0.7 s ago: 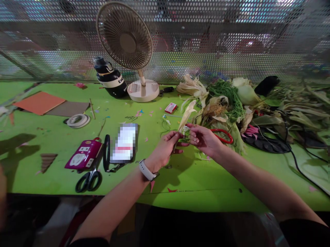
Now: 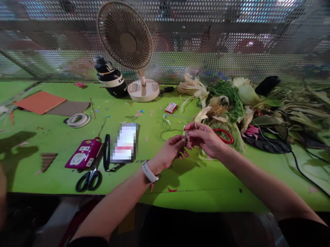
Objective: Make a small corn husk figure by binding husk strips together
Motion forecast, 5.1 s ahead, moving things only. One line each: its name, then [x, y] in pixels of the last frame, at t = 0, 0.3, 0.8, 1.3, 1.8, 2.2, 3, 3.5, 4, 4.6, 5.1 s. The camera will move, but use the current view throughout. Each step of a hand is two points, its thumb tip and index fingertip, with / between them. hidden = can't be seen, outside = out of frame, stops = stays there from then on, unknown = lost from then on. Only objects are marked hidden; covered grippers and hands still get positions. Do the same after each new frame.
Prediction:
pale corn husk bundle with green binding: [192, 130] [192, 130] [192, 130] [193, 130] [194, 130] [194, 131] [192, 132] [207, 182] [205, 138] [186, 124] [184, 125]
left hand: [190, 139]/[189, 142] [189, 138]/[188, 142] [190, 139]/[188, 142] [190, 141]/[189, 143] [191, 140]/[189, 143] [189, 140]/[190, 143] [190, 142]/[189, 146] [194, 182]/[193, 192] [189, 150]/[190, 155] [182, 134]/[181, 140] [182, 134]/[181, 137]
right hand: [188, 133]/[186, 130] [188, 136]/[186, 130] [188, 142]/[182, 136] [189, 141]/[184, 138] [190, 140]/[185, 137] [188, 142]/[184, 138] [209, 119]/[204, 121] [243, 91]/[242, 94] [209, 122]/[203, 112] [186, 138]/[183, 138] [186, 141]/[185, 144]

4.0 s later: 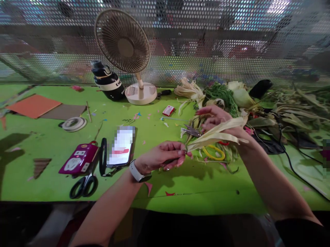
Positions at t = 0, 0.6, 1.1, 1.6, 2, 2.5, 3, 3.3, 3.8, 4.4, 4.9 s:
pale corn husk bundle with green binding: [201, 141] [183, 127] [181, 128] [186, 131] [185, 129] [184, 132] [195, 154] [195, 151] [196, 155] [166, 173] [147, 101]
left hand: [186, 153]/[187, 157] [179, 137]/[178, 143] [179, 137]/[178, 140] [176, 139]/[178, 145] [177, 137]/[176, 139] [177, 139]/[177, 141] [182, 152]/[187, 152] [184, 149]/[188, 151] [187, 154]/[188, 158] [162, 161]/[162, 162] [149, 123]/[149, 122]
right hand: [205, 125]/[199, 116] [183, 141]/[181, 141] [184, 144]/[183, 147] [189, 140]/[186, 143] [185, 144]/[184, 147] [190, 140]/[188, 144] [191, 137]/[189, 140] [192, 136]/[189, 138] [191, 141]/[190, 145] [213, 125]/[211, 126] [231, 120]/[228, 118]

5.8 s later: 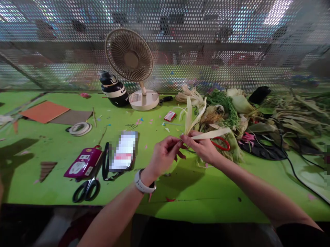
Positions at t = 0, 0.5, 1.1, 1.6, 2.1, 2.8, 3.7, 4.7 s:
pale corn husk bundle with green binding: [188, 130] [193, 134] [184, 128] [184, 128] [188, 131] [188, 145] [172, 122] [185, 129]
left hand: [185, 144]/[182, 145] [185, 147]/[182, 150] [179, 140]/[177, 143] [179, 140]/[178, 143] [180, 143]/[180, 144] [170, 156]/[176, 159] [167, 133]/[167, 136] [180, 140]/[180, 140]
right hand: [183, 139]/[187, 146] [185, 143]/[183, 148] [183, 145]/[182, 149] [185, 145]/[181, 142] [188, 146]/[186, 149] [215, 135]/[210, 137] [186, 150]/[185, 155] [180, 139]/[187, 137]

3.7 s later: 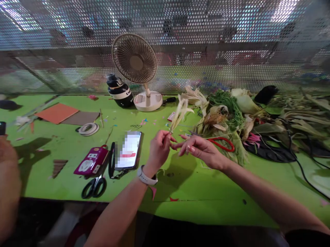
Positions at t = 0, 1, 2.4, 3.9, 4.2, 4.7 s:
pale corn husk bundle with green binding: [175, 122] [187, 129] [194, 133] [172, 144] [173, 146] [177, 147]
left hand: [170, 133]/[170, 136] [183, 140]/[183, 140] [188, 147]/[188, 150] [184, 160]/[177, 160] [183, 160]/[179, 161] [179, 159]/[178, 157]
right hand: [189, 149]/[187, 155] [183, 139]/[189, 138] unknown

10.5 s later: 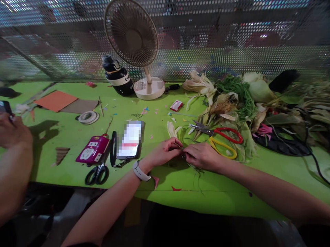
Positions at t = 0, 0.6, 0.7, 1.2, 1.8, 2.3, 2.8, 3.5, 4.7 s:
left hand: [182, 153]/[182, 149] [181, 153]/[182, 149] [181, 154]/[181, 149] [184, 156]/[182, 149] [179, 154]/[182, 149] [175, 153]/[179, 148] [174, 150]/[181, 146] [177, 147]/[179, 142] [175, 147]/[179, 143]
right hand: [186, 154]/[185, 155] [185, 158]/[187, 159] [185, 158]/[187, 160] [186, 158]/[188, 160] [185, 159]/[185, 156] [183, 158]/[182, 147] [184, 153]/[181, 146] [182, 148]/[180, 147] [186, 147]/[186, 147]

